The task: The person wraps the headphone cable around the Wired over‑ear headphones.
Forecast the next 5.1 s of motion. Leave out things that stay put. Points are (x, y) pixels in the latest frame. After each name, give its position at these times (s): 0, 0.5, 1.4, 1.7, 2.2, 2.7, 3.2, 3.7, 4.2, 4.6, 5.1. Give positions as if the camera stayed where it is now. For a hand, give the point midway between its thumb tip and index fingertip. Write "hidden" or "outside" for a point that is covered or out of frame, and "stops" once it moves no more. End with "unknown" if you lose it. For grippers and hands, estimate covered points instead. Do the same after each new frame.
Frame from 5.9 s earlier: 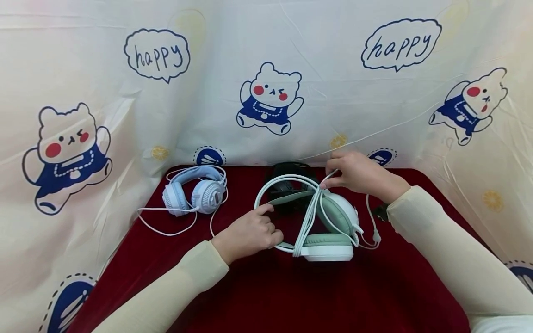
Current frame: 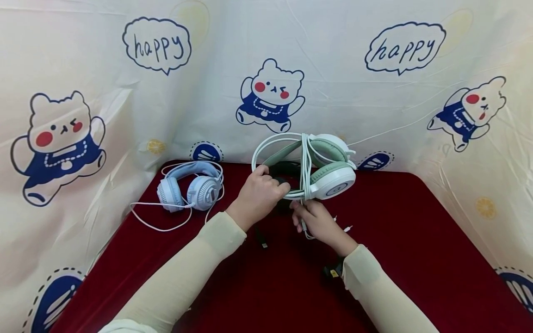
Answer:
white and green wired over-ear headphones: (306, 167) (302, 164) (301, 164) (298, 164) (294, 164) (295, 168) (296, 172) (303, 180) (305, 189) (305, 200) (308, 212)
left hand: (274, 187) (271, 184) (271, 185) (269, 185) (264, 185) (264, 189) (266, 194) (271, 201) (270, 209) (268, 216) (266, 223)
right hand: (285, 207) (284, 212) (285, 223) (290, 228) (295, 227) (301, 223) (306, 216) (311, 212) (312, 207) stops

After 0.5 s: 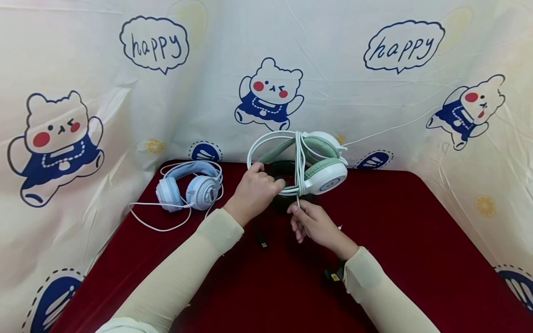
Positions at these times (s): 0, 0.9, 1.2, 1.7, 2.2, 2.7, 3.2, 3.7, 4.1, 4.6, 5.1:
white and green wired over-ear headphones: (301, 164) (300, 164) (297, 163) (293, 164) (294, 167) (295, 172) (302, 179) (304, 188) (304, 199) (307, 212) (309, 219)
left hand: (270, 183) (270, 184) (268, 184) (263, 185) (263, 188) (265, 193) (270, 201) (269, 208) (267, 216) (265, 223) (265, 231)
right hand: (283, 211) (285, 223) (289, 228) (294, 227) (300, 222) (305, 216) (310, 212) (311, 206) (311, 206) (313, 206) (316, 204)

